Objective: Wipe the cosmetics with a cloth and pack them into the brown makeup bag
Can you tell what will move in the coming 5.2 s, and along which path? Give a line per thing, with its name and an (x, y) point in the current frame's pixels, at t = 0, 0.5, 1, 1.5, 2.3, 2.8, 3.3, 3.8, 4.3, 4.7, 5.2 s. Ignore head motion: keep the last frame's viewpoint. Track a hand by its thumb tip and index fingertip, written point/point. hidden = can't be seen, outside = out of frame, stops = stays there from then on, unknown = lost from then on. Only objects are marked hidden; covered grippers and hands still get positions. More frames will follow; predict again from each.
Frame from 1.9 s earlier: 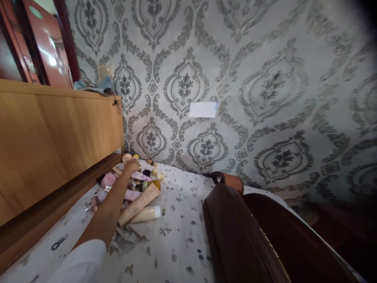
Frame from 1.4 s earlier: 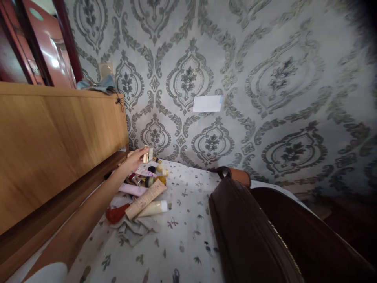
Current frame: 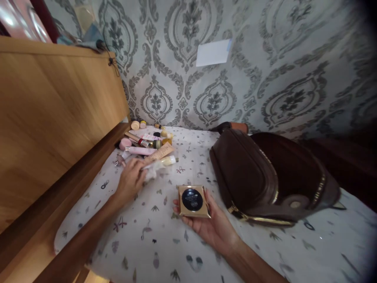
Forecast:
square gold compact: (193, 201) (192, 218) (190, 223) (196, 209) (199, 200) (198, 196) (192, 197) (198, 197) (199, 205) (200, 202) (202, 212)
white wiping cloth: (147, 170) (190, 198) (178, 207) (174, 194) (192, 201) (193, 204) (205, 219) (200, 213) (193, 210) (193, 208) (199, 218)
left hand: (145, 168)/(146, 171) (189, 188)/(186, 190) (185, 191)/(180, 201) (175, 180)/(174, 188) (188, 205)/(190, 206) (188, 206)/(191, 208) (206, 226)/(213, 224) (195, 212)/(202, 212) (192, 206)/(196, 202) (193, 206)/(197, 202) (195, 214)/(205, 214)
right hand: (199, 187)/(180, 192) (195, 209)/(184, 213) (195, 218)/(182, 221) (202, 192)/(182, 199) (205, 189)/(194, 193) (208, 188)/(198, 187) (203, 191)/(192, 193) (209, 189)/(197, 190) (204, 191)/(191, 188) (207, 188)/(195, 192) (212, 200)/(192, 190)

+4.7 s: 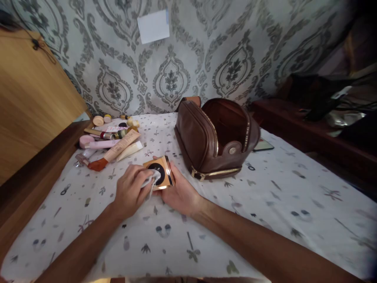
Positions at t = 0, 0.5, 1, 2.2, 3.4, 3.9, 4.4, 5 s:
square gold compact: (159, 174) (158, 180) (156, 184) (150, 202) (157, 188) (153, 170) (153, 168) (156, 173)
white wiping cloth: (151, 181) (152, 186) (139, 181) (138, 187) (158, 179) (150, 184) (134, 185) (139, 182)
left hand: (151, 178)/(153, 174) (149, 184)/(154, 179) (139, 167)/(141, 169) (149, 171)/(148, 174) (154, 183)/(165, 170) (144, 181)/(152, 173) (146, 167)/(144, 164) (133, 174)/(138, 168)
right hand: (166, 160)/(152, 165) (162, 166)/(151, 165) (154, 173)/(153, 167) (144, 198)/(151, 185) (150, 185)/(150, 167) (159, 171)/(161, 164) (159, 170)/(158, 159) (153, 180)/(153, 166)

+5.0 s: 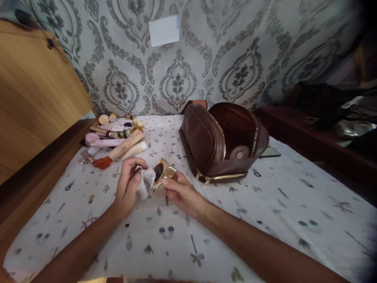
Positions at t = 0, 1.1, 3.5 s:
square gold compact: (163, 174) (163, 168) (202, 130)
white wiping cloth: (145, 182) (139, 187) hidden
left hand: (140, 173)/(146, 167) (151, 161)/(154, 167) (228, 141)/(233, 132)
right hand: (160, 181)/(159, 166) (168, 173)/(160, 167) (202, 127)/(206, 127)

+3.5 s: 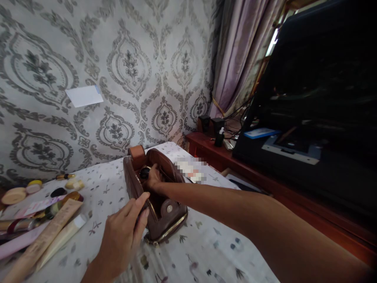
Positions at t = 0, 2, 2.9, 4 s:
right hand: (143, 173)/(148, 170) (145, 179)/(142, 176) (145, 189)/(142, 179) (144, 197)/(143, 183)

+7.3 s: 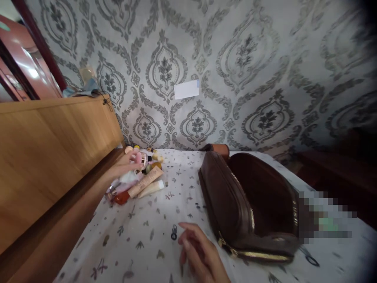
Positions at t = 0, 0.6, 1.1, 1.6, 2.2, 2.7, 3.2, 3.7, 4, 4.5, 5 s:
white wiping cloth: (128, 177) (171, 237) (176, 237) (179, 236) (178, 230) (177, 235) (171, 233) (171, 240) (165, 237) (177, 246) (176, 236)
round pink jar with rose-gold rim: (139, 160) (187, 234) (187, 239) (186, 254) (194, 230) (190, 242) (189, 235) (186, 252) (186, 254) (193, 238) (195, 230)
left hand: (143, 165)/(140, 157) (191, 256)/(184, 213) (171, 217)/(178, 214) (175, 216)/(188, 221) (181, 229)/(182, 208) (179, 227)/(180, 216) (175, 228)/(174, 222) (178, 228)/(176, 231) (173, 220)/(170, 220) (182, 243)/(183, 233) (183, 242)/(180, 223)
right hand: (186, 238)/(178, 226) (202, 227)/(184, 221) (195, 228)/(181, 230) (194, 246)/(177, 229) (206, 216)/(190, 226) (197, 232)/(190, 230) (187, 248)/(191, 224) (175, 275)/(180, 231) outside/(182, 233) (193, 248)/(193, 227) (206, 218)/(191, 226)

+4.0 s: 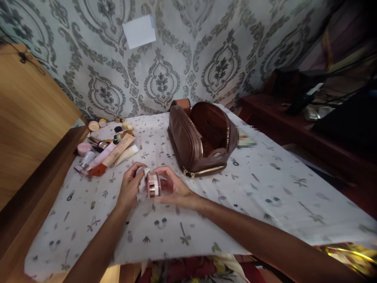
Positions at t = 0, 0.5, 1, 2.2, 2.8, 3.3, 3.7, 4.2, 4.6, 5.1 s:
white wiping cloth: (142, 182) (151, 182) (150, 177) (144, 175) (143, 176) (151, 173) (148, 174) (154, 179) (149, 169) (146, 173)
round pink jar with rose-gold rim: (158, 185) (162, 173) (165, 169) (160, 175) (158, 179) (161, 185) (162, 183) (165, 180) (162, 173) (159, 186)
left hand: (147, 168)/(145, 170) (154, 179)/(154, 172) (157, 179)/(151, 167) (145, 169)/(150, 164) (147, 167)/(148, 172) (152, 172)/(153, 165) (150, 172)/(153, 169) (153, 178)/(161, 171) (149, 174)/(150, 160) (146, 172)/(150, 164)
right hand: (155, 204)/(154, 173) (162, 179)/(163, 168) (172, 159)/(162, 168) (157, 191)/(159, 167) (157, 198)/(156, 167) (154, 208)/(157, 173) (154, 202)/(156, 175) (156, 195)/(157, 168) (161, 186)/(160, 165) (155, 199)/(155, 176)

